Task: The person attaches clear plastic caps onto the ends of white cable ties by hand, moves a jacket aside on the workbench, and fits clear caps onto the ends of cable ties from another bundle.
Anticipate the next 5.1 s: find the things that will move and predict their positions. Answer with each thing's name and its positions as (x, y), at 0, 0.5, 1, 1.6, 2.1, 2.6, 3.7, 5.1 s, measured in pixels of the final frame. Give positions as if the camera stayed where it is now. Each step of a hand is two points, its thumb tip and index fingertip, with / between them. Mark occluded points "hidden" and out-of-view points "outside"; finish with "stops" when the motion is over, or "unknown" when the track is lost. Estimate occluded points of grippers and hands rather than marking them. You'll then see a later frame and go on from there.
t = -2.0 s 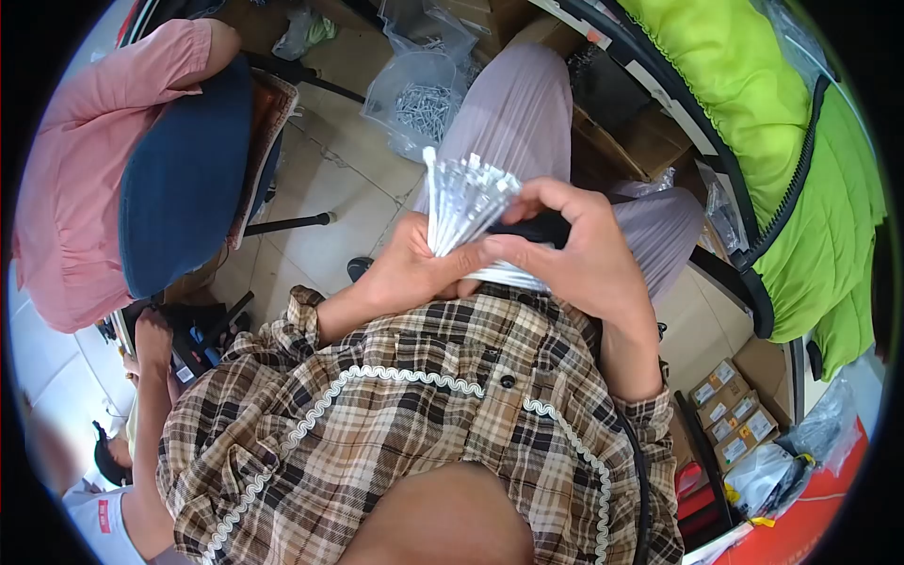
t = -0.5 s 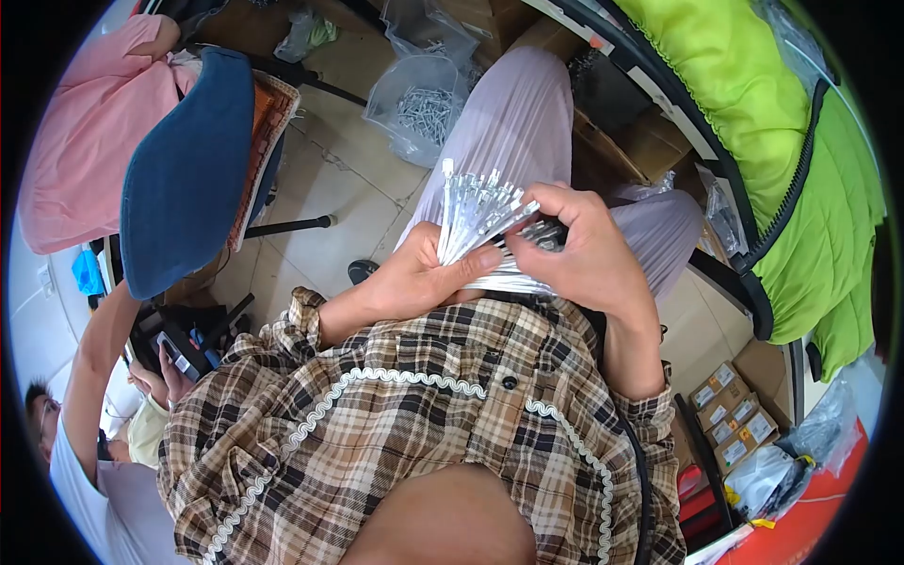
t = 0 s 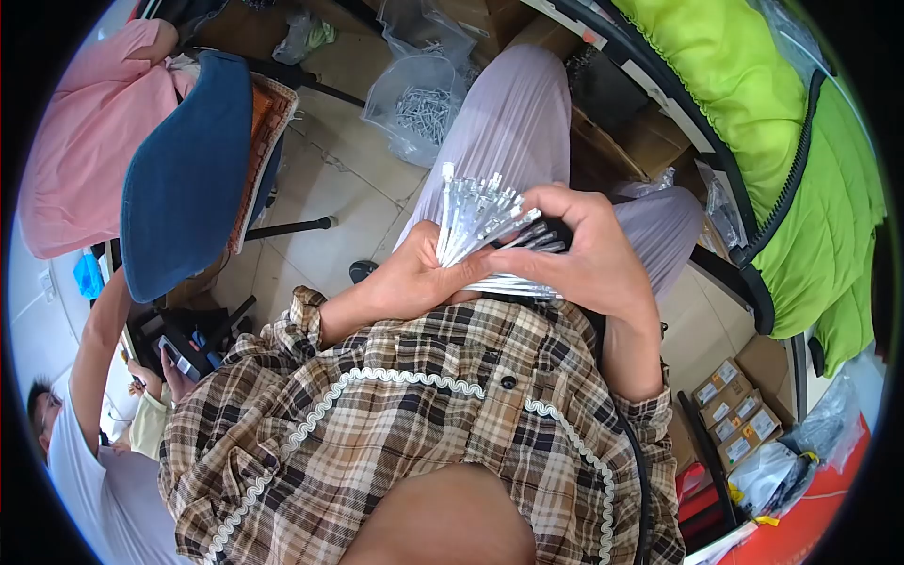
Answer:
bundle of white cable ties with clear caps: (477, 236) (475, 236) (476, 237) (475, 240) (459, 228) (480, 238) stops
left hand: (491, 256)/(475, 284) (490, 255)/(469, 288) (490, 256)/(469, 289) (490, 261)/(465, 290) (486, 249)/(495, 258) (489, 263)/(487, 282) (486, 262)/(469, 292) (493, 267)/(503, 272)
right hand: (517, 246)/(515, 228) (537, 233)/(523, 226) (521, 259)/(511, 248) (517, 247)/(513, 235) (527, 251)/(530, 244) (504, 254)/(500, 231) (519, 250)/(523, 244) (499, 248)/(504, 242)

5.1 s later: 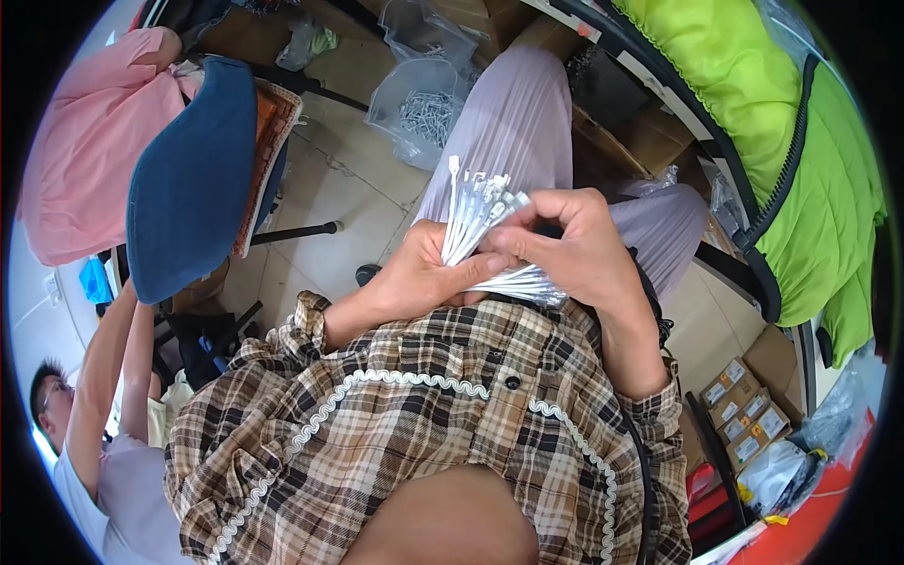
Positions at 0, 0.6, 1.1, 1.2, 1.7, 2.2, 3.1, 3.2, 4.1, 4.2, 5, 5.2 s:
bundle of white cable ties with clear caps: (483, 237) (477, 233) (473, 232) (471, 233) (482, 235) (482, 238) (485, 245) (484, 244) (492, 257) stops
left hand: (496, 262)/(506, 267) (493, 253)/(505, 264) (490, 257)/(497, 264) (491, 258)/(496, 267) (493, 260)/(485, 288) (494, 260)/(489, 286) (490, 257)/(469, 297) stops
right hand: (501, 243)/(506, 237) (512, 245)/(513, 243) (524, 248)/(528, 243) (524, 243)/(528, 242) (525, 244)/(530, 228) (539, 244)/(536, 235) (520, 241)/(514, 228) (516, 250)/(511, 237) (528, 248)/(527, 239) (521, 249)/(514, 239) (516, 257)/(515, 249) (524, 239)/(530, 229)

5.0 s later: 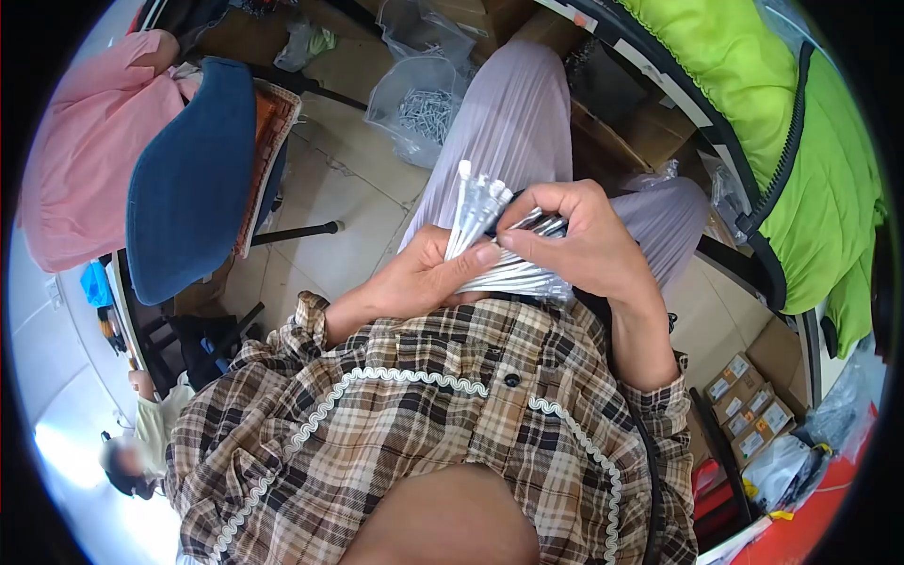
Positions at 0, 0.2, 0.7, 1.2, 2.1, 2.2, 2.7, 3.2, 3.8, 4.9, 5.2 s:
bundle of white cable ties with clear caps: (493, 250) (492, 249) (494, 243) (495, 252) (493, 257) (495, 257) (493, 255) (494, 261) (501, 270) stops
right hand: (517, 248)/(516, 240) (525, 230)/(531, 220) (521, 244)/(514, 230) (532, 239)/(529, 227) (500, 248)/(507, 237) (499, 246)/(505, 237) (518, 226)/(522, 222) (524, 243)/(517, 238) (517, 245)/(517, 235) (506, 244)/(504, 234) (515, 236)/(511, 222)

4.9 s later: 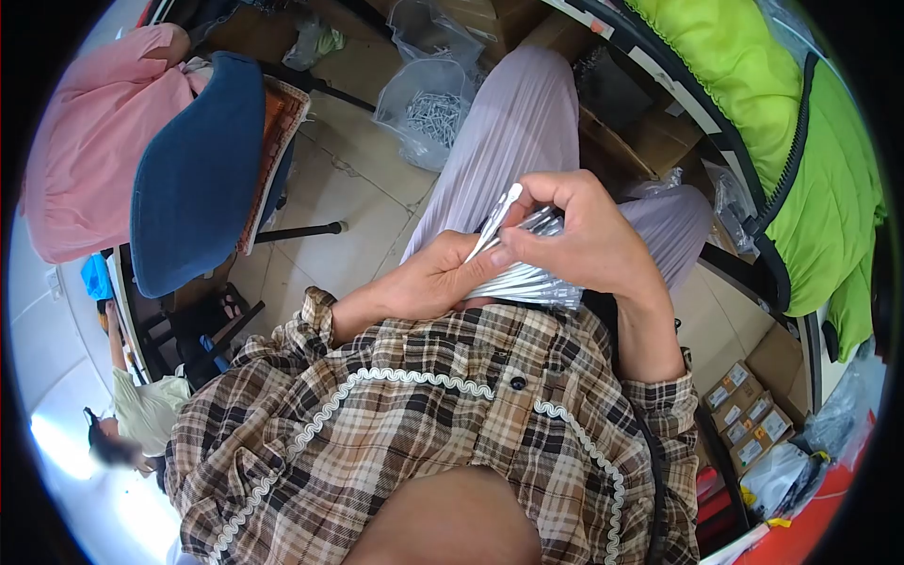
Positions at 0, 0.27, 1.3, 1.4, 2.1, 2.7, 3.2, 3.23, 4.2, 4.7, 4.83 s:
bundle of white cable ties with clear caps: (513, 266) (511, 267) (517, 279) (519, 275) (480, 223) (490, 239) (457, 198) (457, 199) (446, 223) stops
left hand: (505, 253)/(488, 297) (503, 251)/(486, 296) (511, 264)/(487, 302) (510, 264)/(489, 301) (498, 265)/(501, 272) (504, 265)/(507, 273) (484, 233)/(485, 224) (482, 233)/(481, 223) (485, 257)/(483, 234) stops
right hand: (517, 242)/(515, 233) (525, 235)/(521, 221) (522, 240)/(515, 231) (529, 239)/(520, 227) (511, 155)/(460, 160) (515, 175)/(474, 180) (506, 215)/(516, 195) (506, 217)/(516, 198) (491, 228)/(513, 235) (503, 231)/(516, 233) (501, 231)/(512, 233)

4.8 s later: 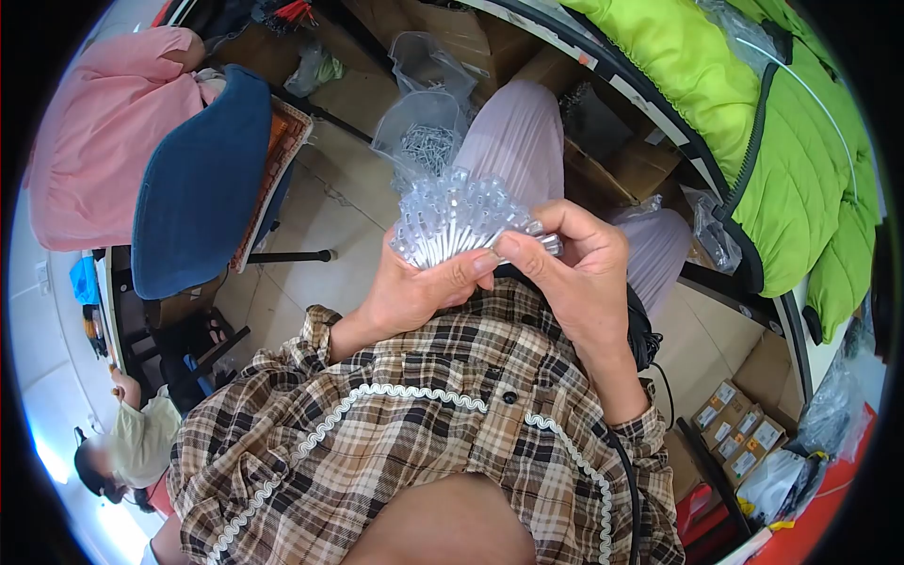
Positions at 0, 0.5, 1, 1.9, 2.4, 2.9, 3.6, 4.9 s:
right hand: (506, 236)/(514, 239) (503, 239)/(513, 243) (497, 234)/(508, 233) (501, 237)/(511, 230) (508, 234)/(520, 235) (522, 229)/(525, 229) (509, 239)/(515, 233) (501, 230)/(504, 223)

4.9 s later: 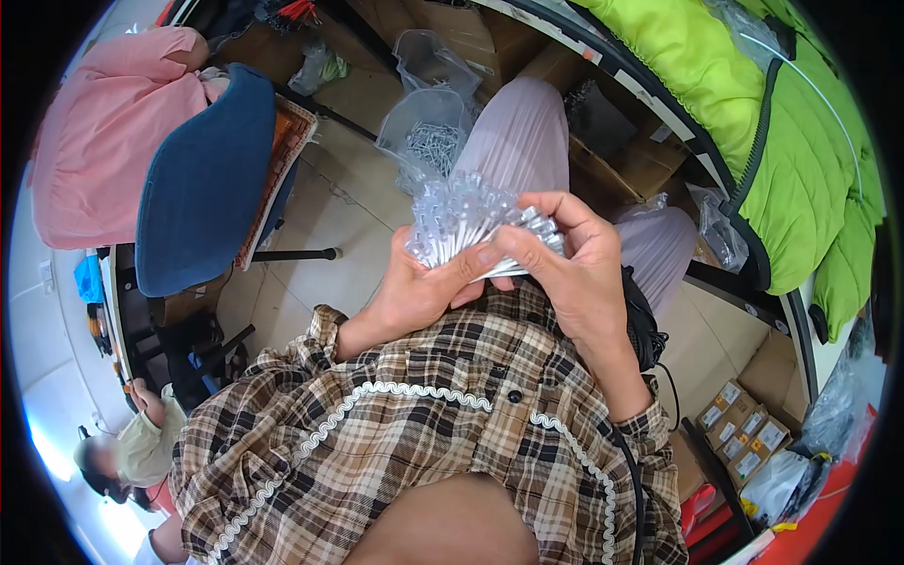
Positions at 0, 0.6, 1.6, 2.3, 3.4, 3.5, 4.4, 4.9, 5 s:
bundle of white cable ties with clear caps: (472, 230) (469, 234) (481, 240) (476, 242) (488, 250) (487, 252) (477, 249) (492, 259) (486, 256)
left hand: (494, 248)/(499, 233) (493, 254)/(497, 239) (501, 264)/(507, 251) (494, 260)/(502, 242) (499, 269)/(505, 253) (499, 272)/(505, 256) (494, 264)/(502, 263) (504, 279)/(511, 268) (499, 269)/(504, 278)
right hand: (504, 229)/(507, 222) (512, 233)/(518, 235) (506, 231)/(515, 232) (508, 247)/(522, 249) (512, 240)/(521, 236) (507, 251)/(515, 243) (512, 256)/(515, 249) (512, 248)/(514, 230) (516, 242)/(517, 226)

